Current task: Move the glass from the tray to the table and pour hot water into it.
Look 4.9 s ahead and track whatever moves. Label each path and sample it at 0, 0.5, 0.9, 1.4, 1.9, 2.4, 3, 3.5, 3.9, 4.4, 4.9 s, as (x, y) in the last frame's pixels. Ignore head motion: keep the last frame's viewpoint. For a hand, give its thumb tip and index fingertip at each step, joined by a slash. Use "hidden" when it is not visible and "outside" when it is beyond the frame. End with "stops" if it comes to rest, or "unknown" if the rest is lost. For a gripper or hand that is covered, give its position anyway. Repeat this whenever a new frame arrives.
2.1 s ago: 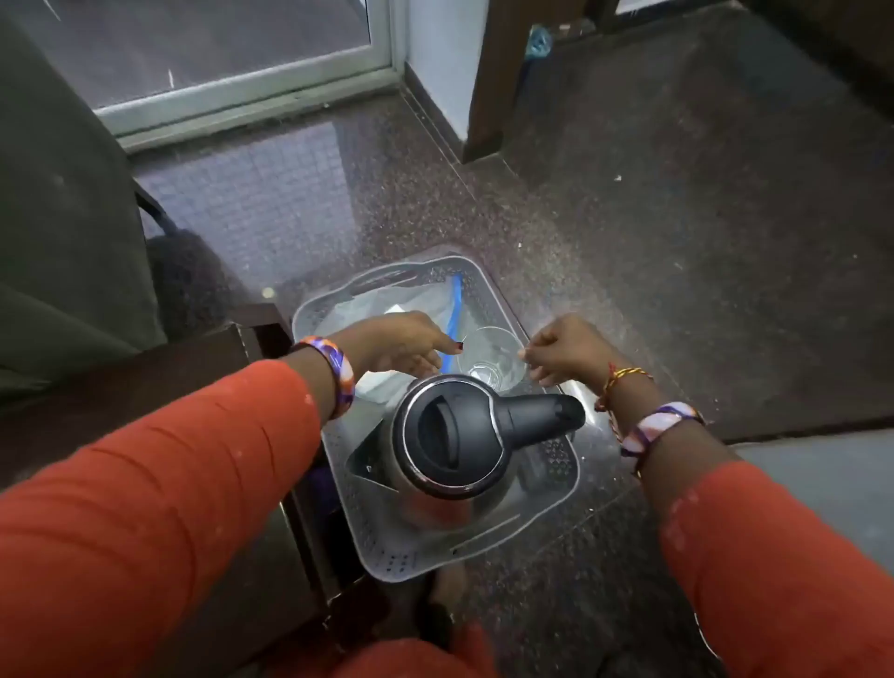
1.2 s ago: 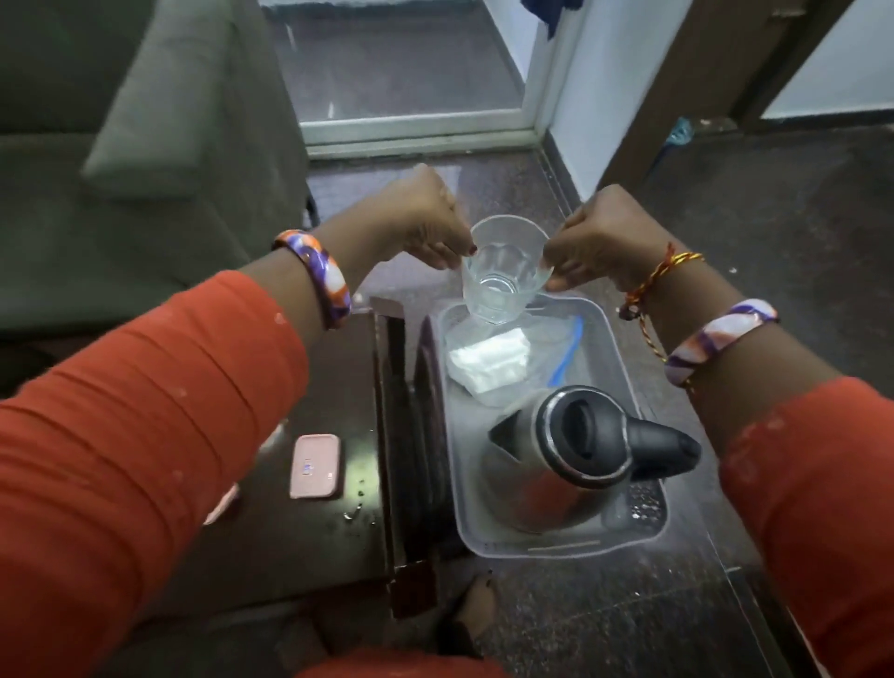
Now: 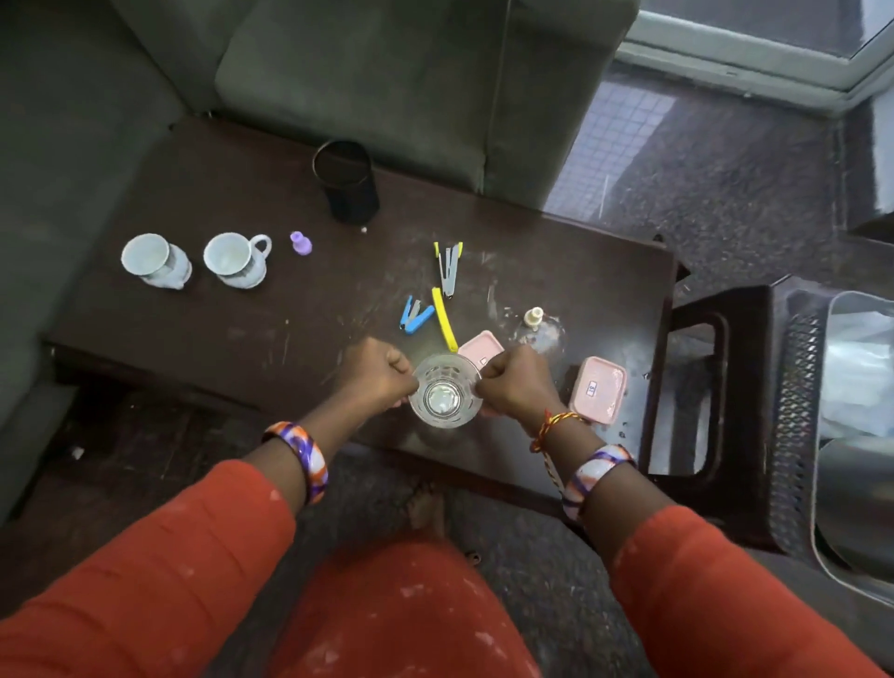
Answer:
clear drinking glass: (446, 390) (416, 389) (445, 385) (453, 385) hidden hidden (457, 385) (457, 385) (457, 385) (457, 385) (446, 392)
steel electric kettle: (858, 503) (858, 503) (858, 503) (858, 503) (858, 503) (858, 503) (881, 484) (861, 468) outside (679, 419) (557, 459)
left hand: (410, 386)/(415, 387) (383, 394)/(385, 394) (423, 405)/(409, 396) (442, 354)/(445, 344) (767, 400)/(765, 386) outside outside outside outside (505, 381)/(486, 338) (466, 438)/(419, 349)
right hand: (488, 394)/(491, 398) (453, 379)/(438, 387) (474, 366)/(460, 352) (535, 374)/(501, 361) (847, 412)/(808, 378) outside outside outside outside outside (638, 449)/(623, 514)

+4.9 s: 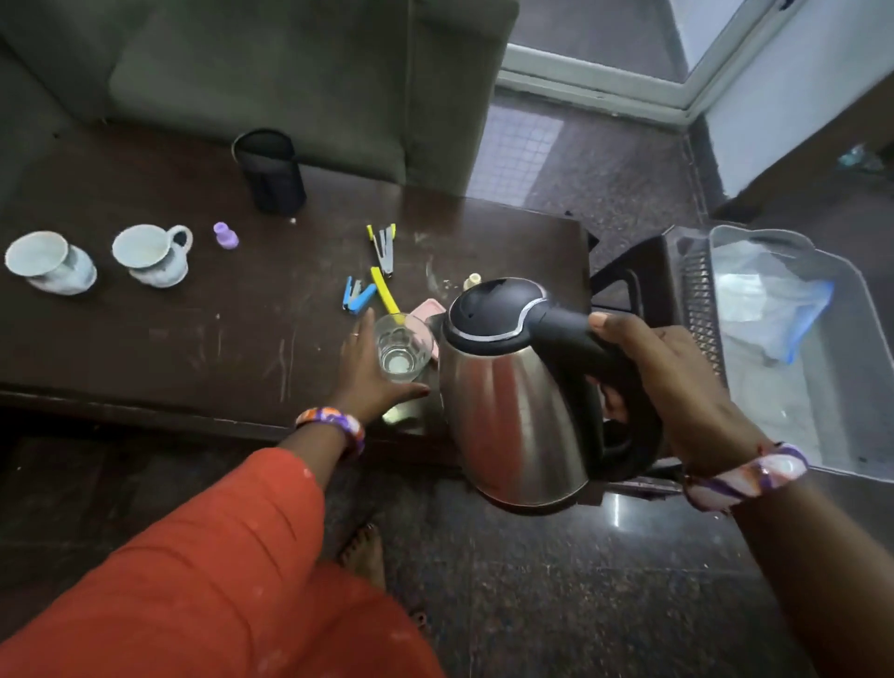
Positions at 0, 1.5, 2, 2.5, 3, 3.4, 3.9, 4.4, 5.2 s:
steel electric kettle: (517, 394) (517, 367) (520, 361) (515, 362) (519, 363) stops
left hand: (428, 389)/(368, 311) (412, 375)/(395, 319) (413, 375)/(391, 322) (412, 376)/(385, 319) stops
right hand: (589, 311)/(587, 372) (496, 280)/(526, 324) (467, 266)/(503, 312) (454, 269)/(495, 312) (448, 267)/(493, 304) (450, 270)/(498, 304) (450, 266)/(496, 300) (442, 266)/(494, 290) (435, 264)/(492, 286)

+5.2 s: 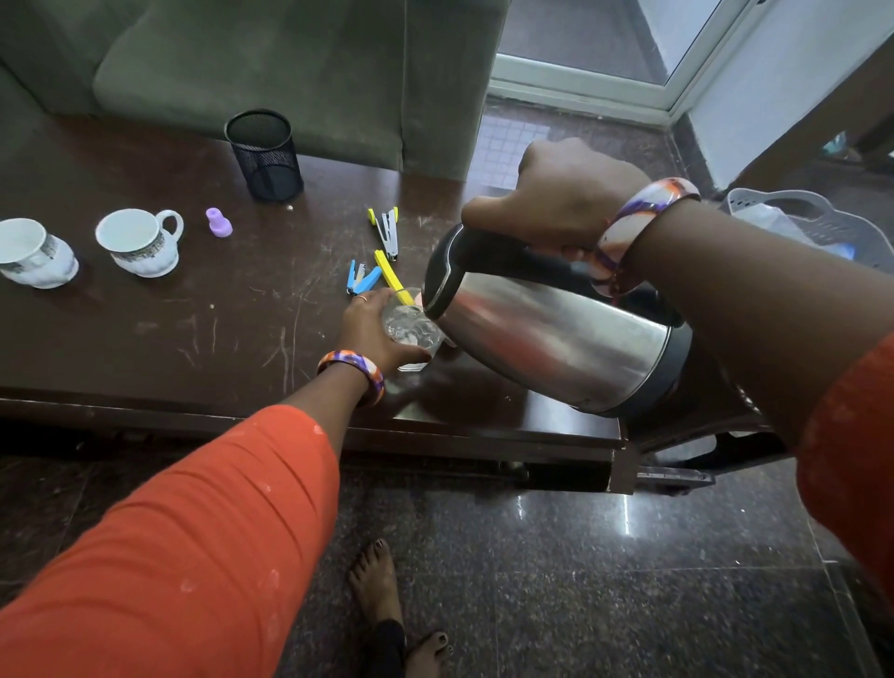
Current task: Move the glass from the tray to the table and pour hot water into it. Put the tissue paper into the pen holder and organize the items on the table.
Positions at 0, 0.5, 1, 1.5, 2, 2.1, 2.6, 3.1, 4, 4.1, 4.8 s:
steel electric kettle: (552, 320) (554, 321) (546, 346) (812, 320) outside outside outside (891, 339) (866, 342) stops
left hand: (430, 353)/(393, 290) (429, 352)/(396, 292) (432, 319)/(398, 273) (636, 276)/(644, 265) outside outside (893, 239)/(861, 287) outside/(867, 294) (813, 322)/(843, 313) (773, 318)/(804, 307) (756, 212)/(776, 224)
right hand: (462, 195)/(529, 215) (506, 192)/(564, 234) (662, 258)/(653, 331) outside outside outside outside outside outside outside (785, 223)/(793, 229)

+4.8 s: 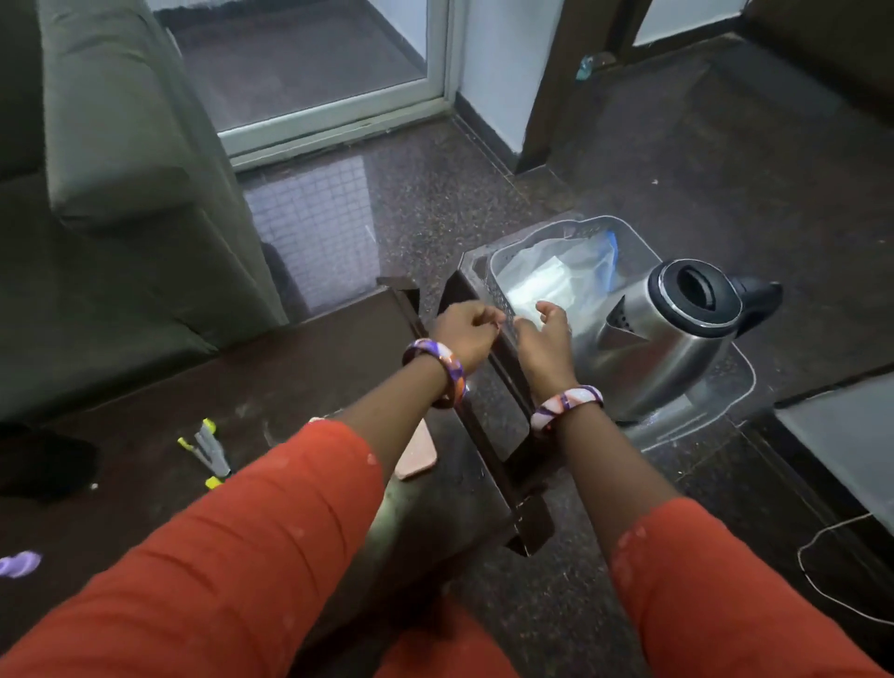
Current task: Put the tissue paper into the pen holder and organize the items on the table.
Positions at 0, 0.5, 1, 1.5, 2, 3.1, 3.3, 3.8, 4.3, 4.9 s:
clear zip bag with blue seal: (562, 277) (562, 277) (570, 267) (521, 205) (282, 245) outside outside outside outside outside
white tissue paper: (541, 287) (541, 287) (541, 287) (518, 216) (309, 270) outside outside outside outside (61, 530)
left hand: (489, 327)/(510, 329) (517, 254)/(519, 251) (520, 262)/(524, 242) (473, 174)/(491, 179) (206, 345)/(206, 332) outside outside outside outside outside
right hand: (519, 316)/(534, 302) (531, 300)/(541, 288) (527, 302)/(538, 289) (494, 265)/(532, 265) (348, 270)/(342, 258) (37, 386)/outside outside unknown

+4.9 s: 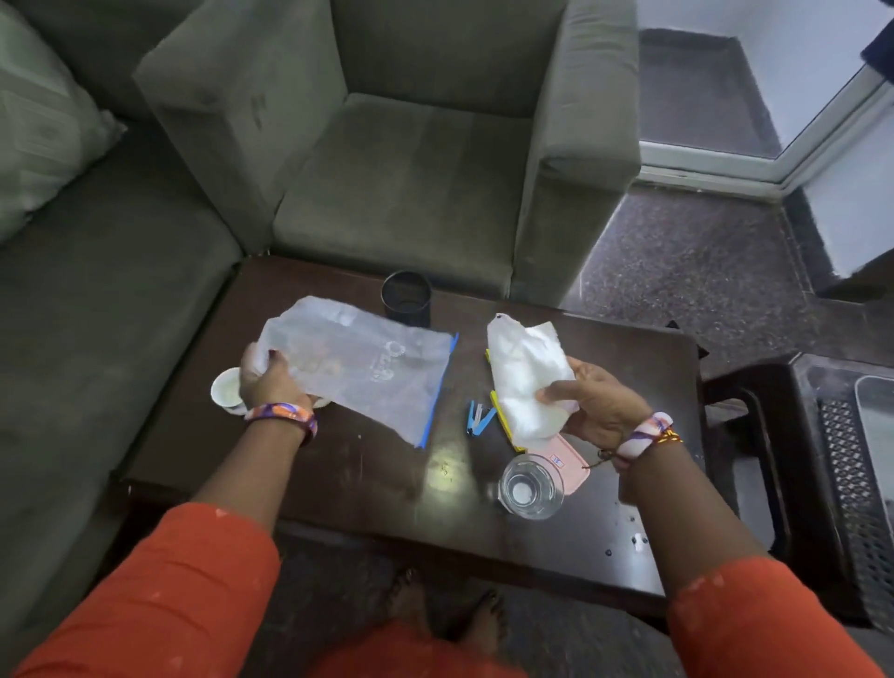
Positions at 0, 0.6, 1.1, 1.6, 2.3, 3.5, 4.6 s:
clear zip bag with blue seal: (360, 366) (357, 433) (290, 340) (309, 307) (308, 316) (347, 369) (397, 335)
white tissue paper: (529, 377) (441, 316) (384, 272) (406, 270) (399, 292) (405, 283) (405, 283)
left hand: (281, 351)/(267, 338) (424, 304)/(403, 330) (367, 278)/(358, 279) (315, 248)/(321, 244) (316, 264)/(318, 256) (306, 285)/(303, 287) (347, 324)/(343, 331)
right hand: (531, 401)/(516, 363) (432, 331)/(430, 301) (390, 263)/(390, 256) (414, 268)/(408, 255) (414, 290)/(411, 276) (410, 324)/(411, 340) (481, 335)/(485, 348)

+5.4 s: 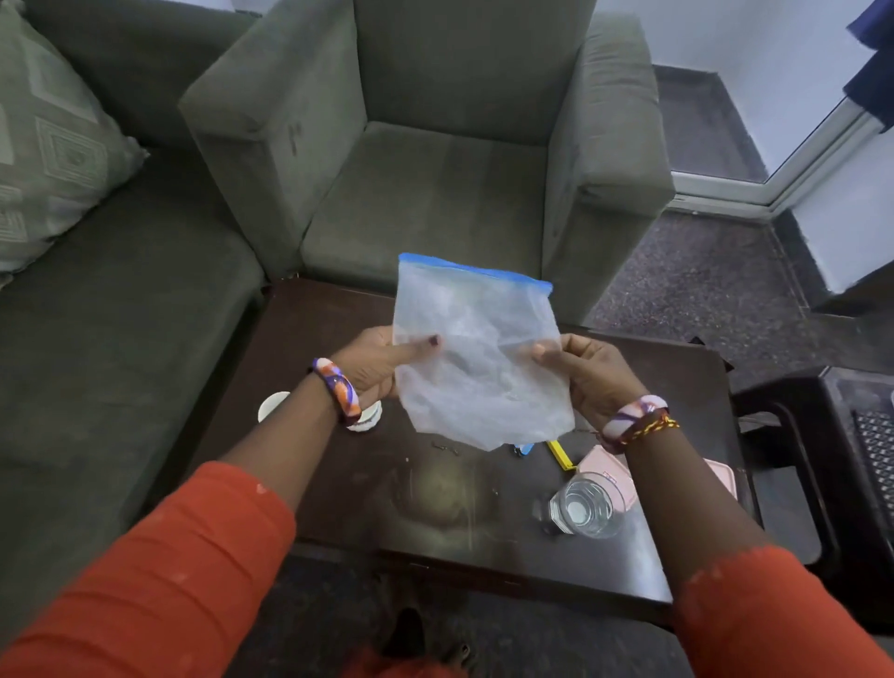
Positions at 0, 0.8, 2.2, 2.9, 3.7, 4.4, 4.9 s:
clear zip bag with blue seal: (478, 352) (467, 400) (444, 470) (442, 457) stops
white patterned teacup: (366, 417) (366, 417) (366, 417) (353, 405) (325, 398) (320, 391) (320, 391)
left hand: (440, 344)/(449, 342) (423, 390)/(424, 379) (435, 488)/(445, 449) (324, 419)/(321, 393) (301, 404)/(304, 373) (392, 357)/(382, 322) (453, 347)/(435, 311)
right hand: (533, 350)/(535, 352) (549, 366)/(533, 357) (441, 482)/(466, 451) (368, 423)/(347, 382) (310, 404)/(304, 367) (406, 385)/(417, 352) (454, 359)/(467, 327)

